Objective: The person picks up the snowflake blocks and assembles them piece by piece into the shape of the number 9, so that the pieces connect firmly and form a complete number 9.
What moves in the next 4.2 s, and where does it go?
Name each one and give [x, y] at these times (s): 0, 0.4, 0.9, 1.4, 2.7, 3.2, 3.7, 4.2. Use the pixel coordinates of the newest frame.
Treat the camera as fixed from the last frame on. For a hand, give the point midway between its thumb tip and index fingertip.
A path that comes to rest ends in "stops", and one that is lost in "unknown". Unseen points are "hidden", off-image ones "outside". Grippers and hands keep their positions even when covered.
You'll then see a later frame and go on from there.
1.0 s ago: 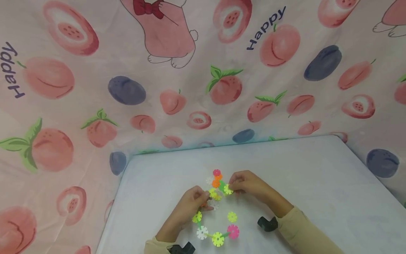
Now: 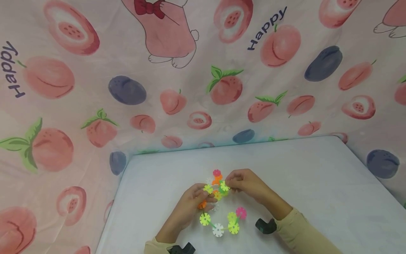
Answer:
multicolored snowflake block chain: [212, 220] [212, 221] [213, 219] [214, 221] [216, 209] [213, 196] [210, 188] [214, 190]
yellow snowflake block: [225, 186] [223, 187] [223, 185] [223, 187] [207, 179] [193, 172] stops
left hand: [211, 189] [213, 189] [213, 187] [216, 189] [202, 186] [193, 176] [191, 175] [195, 176]
right hand: [226, 184] [225, 185] [225, 183] [225, 185] [234, 176] [233, 192] [230, 213] [233, 212]

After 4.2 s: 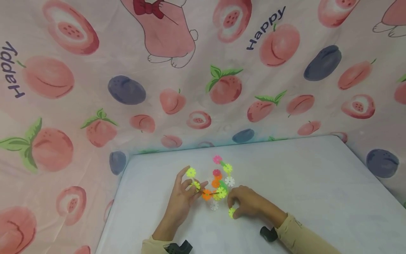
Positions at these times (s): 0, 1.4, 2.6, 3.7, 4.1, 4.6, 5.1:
multicolored snowflake block chain: [213, 189] [225, 218] [226, 223] [227, 213] [223, 203] [220, 199] [220, 196]
yellow snowflake block: [191, 173] [210, 189] [215, 191] [208, 186] [202, 183] [198, 180] [197, 179]
yellow snowflake block: [232, 212] [232, 179] [222, 187] [214, 183] [207, 178] [202, 175] [200, 173]
left hand: [194, 176] [211, 193] [215, 193] [211, 187] [206, 184] [203, 183] [203, 182]
right hand: [233, 211] [234, 180] [225, 189] [229, 177] [233, 173] [223, 188] [225, 189]

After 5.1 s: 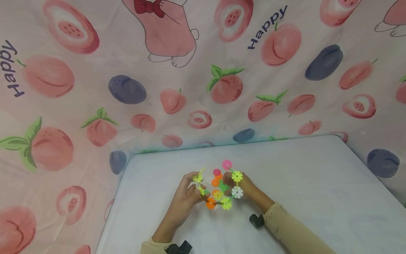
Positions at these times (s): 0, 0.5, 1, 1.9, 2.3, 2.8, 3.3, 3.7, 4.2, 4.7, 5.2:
multicolored snowflake block chain: [221, 196] [222, 201] [222, 209] [223, 216] [226, 215] [227, 216] [223, 212] [219, 209] [217, 207] stops
yellow snowflake block: [198, 179] [200, 182] [206, 185] [210, 189] [211, 189] [213, 190] [209, 187] [203, 185] [199, 182] stops
yellow snowflake block: [201, 173] [204, 176] [210, 180] [215, 184] [216, 184] [218, 185] [214, 182] [210, 181] [205, 179] [204, 179] hidden
green snowflake block: [225, 188] [229, 185] [234, 173] [223, 181] [223, 182] [223, 183] [221, 180] [217, 178] [211, 175] stops
left hand: [203, 181] [204, 183] [206, 187] [210, 191] [211, 190] [215, 191] [210, 189] [207, 183] [204, 181] [202, 180] [202, 178]
right hand: [226, 188] [231, 184] [236, 172] [225, 180] [225, 181] [228, 182] [225, 181] [223, 176] [229, 179] [228, 190] [232, 188]

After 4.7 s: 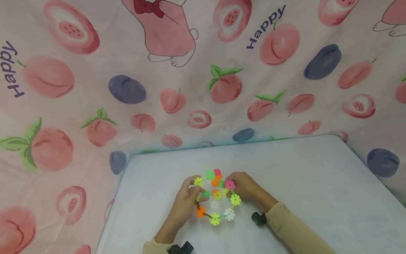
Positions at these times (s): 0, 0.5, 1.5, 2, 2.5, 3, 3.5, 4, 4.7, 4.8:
multicolored snowflake block chain: [216, 207] [216, 206] [218, 205] [219, 206] [220, 205] [223, 205] [224, 204] [223, 202] [223, 199] [223, 199]
yellow snowflake block: [198, 181] [198, 182] [200, 184] stops
yellow snowflake block: [225, 191] [227, 191] [226, 172] [221, 177] [218, 176] [219, 175] [220, 177] [219, 176] stops
left hand: [202, 180] [202, 178] [204, 179] [205, 179] [207, 179] stops
right hand: [228, 190] [232, 188] [229, 173] [224, 177] [222, 178] [222, 178] [224, 179] [223, 178] [232, 174] [231, 176]

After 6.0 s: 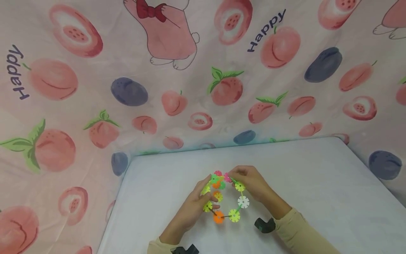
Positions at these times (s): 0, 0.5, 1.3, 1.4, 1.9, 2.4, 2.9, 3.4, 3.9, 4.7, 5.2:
multicolored snowflake block chain: [225, 203] [225, 204] [224, 205] [224, 205] [224, 206] [225, 200] [222, 196] [208, 183] [199, 180] [196, 184] [195, 189]
yellow snowflake block: [207, 189] hidden hidden hidden hidden [209, 189] [204, 187] [194, 183] [190, 181] [199, 177] [202, 181]
green snowflake block: [214, 179] [212, 182] [210, 183] [211, 183] [212, 184] [215, 177] [213, 175] [195, 169] [186, 171] [190, 171] [192, 174]
left hand: [213, 183] [213, 181] [211, 183] [211, 183] [213, 184] [213, 187] [213, 192] [204, 185] [205, 184] [206, 185] [206, 187]
right hand: [229, 176] [227, 177] [225, 179] [226, 179] [226, 181] [230, 172] [227, 167] [224, 181] [220, 198] [222, 192] [219, 187]

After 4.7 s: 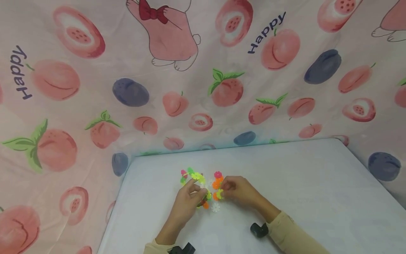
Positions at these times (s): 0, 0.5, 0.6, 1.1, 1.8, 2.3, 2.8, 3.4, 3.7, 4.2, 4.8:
multicolored snowflake block chain: [196, 185] [195, 190] [195, 189] [195, 186] [196, 183] [202, 185] [203, 183] [205, 185] [205, 184] [201, 185] [198, 187]
yellow snowflake block: [199, 178] [202, 181] [203, 181] [206, 180] [209, 180] [214, 180] [216, 179] [219, 184] [219, 182] [212, 179] [208, 178]
green snowflake block: [191, 171] [193, 174] [193, 174] [197, 170] [201, 168] [206, 171] [208, 169] [215, 172] [213, 171] [203, 171] [199, 173]
left hand: [207, 186] [207, 188] [206, 188] [209, 192] [211, 193] [216, 196] [215, 196] [216, 203] [216, 200] [215, 191] [214, 191]
right hand: [222, 192] [219, 187] [218, 187] [217, 189] [220, 194] [223, 191] [223, 190] [221, 183] [220, 181] [222, 179] [222, 183]

